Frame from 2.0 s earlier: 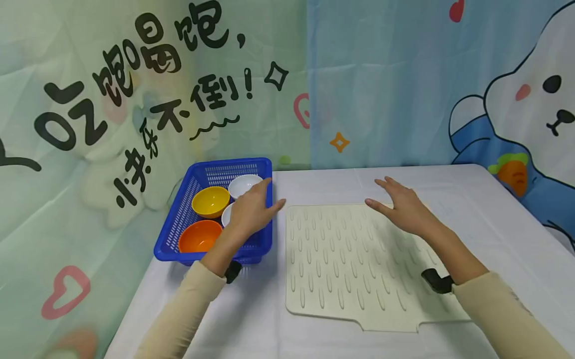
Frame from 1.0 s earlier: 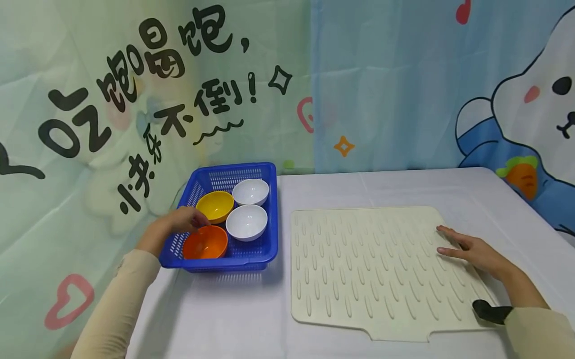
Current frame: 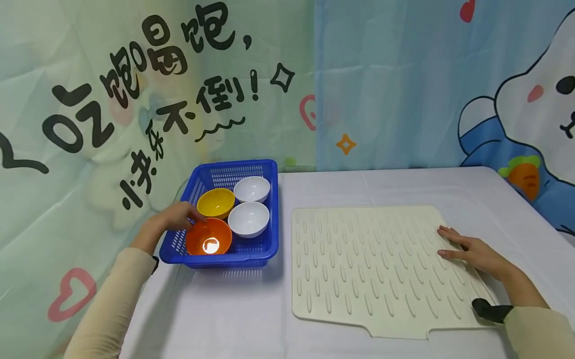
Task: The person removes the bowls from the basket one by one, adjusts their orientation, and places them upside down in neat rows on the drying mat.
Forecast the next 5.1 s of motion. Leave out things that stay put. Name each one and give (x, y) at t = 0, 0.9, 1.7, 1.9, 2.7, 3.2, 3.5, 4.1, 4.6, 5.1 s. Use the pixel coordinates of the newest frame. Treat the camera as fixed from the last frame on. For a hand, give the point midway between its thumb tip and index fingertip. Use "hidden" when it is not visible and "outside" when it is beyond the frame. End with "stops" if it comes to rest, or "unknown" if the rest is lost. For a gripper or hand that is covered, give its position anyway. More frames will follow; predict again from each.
orange bowl: (209, 237) (282, 222) (341, 256) (345, 256) (368, 234) (373, 225) (373, 217) (362, 228) (356, 239) (354, 246)
left hand: (224, 222) (281, 210) (333, 228) (335, 229) (346, 194) (349, 218) (355, 232) (356, 235) (354, 238) (356, 243)
right hand: (447, 235) (391, 198) (377, 275) (383, 275) (399, 250) (405, 227) (407, 220) (398, 217) (390, 218) (380, 223)

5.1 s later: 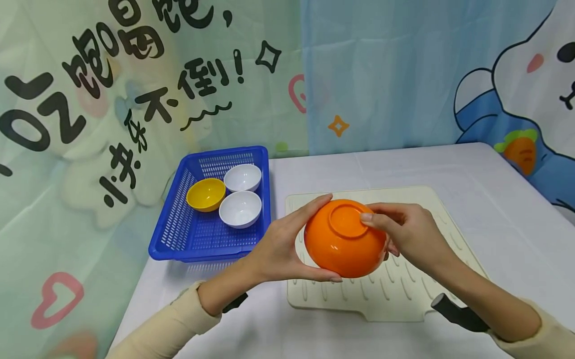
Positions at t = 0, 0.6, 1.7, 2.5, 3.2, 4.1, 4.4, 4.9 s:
orange bowl: (346, 238) (342, 240) (337, 203) (332, 209) stops
left hand: (349, 234) (349, 233) (346, 200) (342, 205) (343, 207) (266, 196) (248, 198) (256, 205)
right hand: (374, 211) (371, 212) (357, 195) (350, 201) stops

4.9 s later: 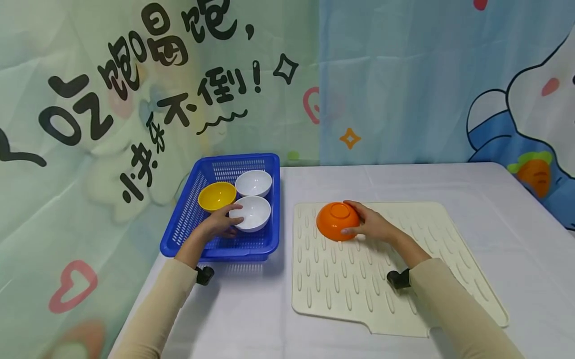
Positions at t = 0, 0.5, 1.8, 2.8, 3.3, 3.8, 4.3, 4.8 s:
white bowl: (251, 213) (250, 214) (248, 204) (323, 234) (352, 258) (359, 262) (364, 256) (368, 251)
left hand: (264, 211) (263, 214) (259, 201) (322, 220) (347, 237) (353, 242) (356, 238) (355, 230)
right hand: (358, 213) (359, 213) (363, 212) (367, 246) (385, 285) (394, 290) (396, 280) (399, 273)

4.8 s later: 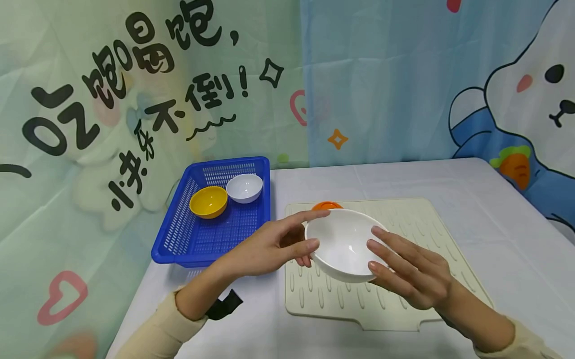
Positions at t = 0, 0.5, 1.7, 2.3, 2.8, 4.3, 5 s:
white bowl: (348, 245) (349, 246) (349, 233) (347, 256) (350, 267) (349, 261) (371, 237)
left hand: (340, 226) (337, 221) (347, 239) (351, 247) (354, 260) (358, 256) (381, 232)
right hand: (378, 265) (382, 249) (382, 215) (372, 226) (371, 229) (374, 251) (394, 228)

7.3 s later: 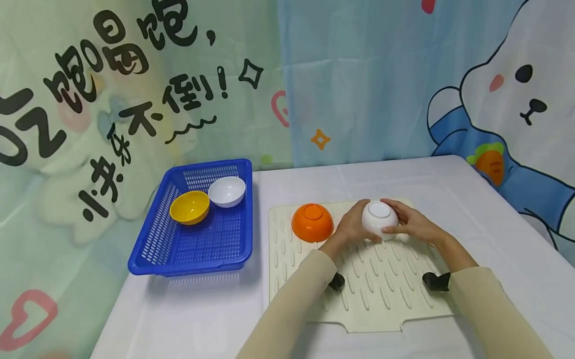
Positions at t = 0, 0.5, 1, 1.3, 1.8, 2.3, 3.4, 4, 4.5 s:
white bowl: (380, 219) (374, 220) (370, 220) stops
yellow bowl: (190, 207) (190, 207) (190, 207) (190, 207) (190, 206) (190, 206) (191, 205) (207, 198) (261, 214)
left hand: (388, 216) (379, 212) (279, 208) (225, 203) (207, 205) (213, 209) (208, 209) (220, 201) (264, 213)
right hand: (394, 212) (393, 211) (392, 210) (392, 210) (393, 209) (393, 209) (393, 210) (390, 192) (363, 200)

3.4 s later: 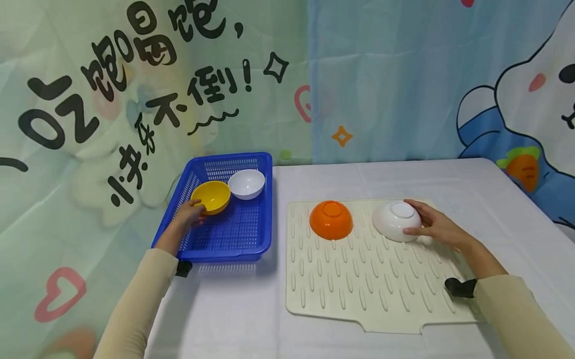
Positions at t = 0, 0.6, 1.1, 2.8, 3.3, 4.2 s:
yellow bowl: (211, 197) (228, 191) (283, 209) (370, 261) (368, 252) (361, 244)
left hand: (226, 202) (239, 194) (284, 208) (351, 246) (348, 230) (353, 251)
right hand: (416, 212) (415, 194) (389, 199) (410, 271) (404, 247) (397, 230)

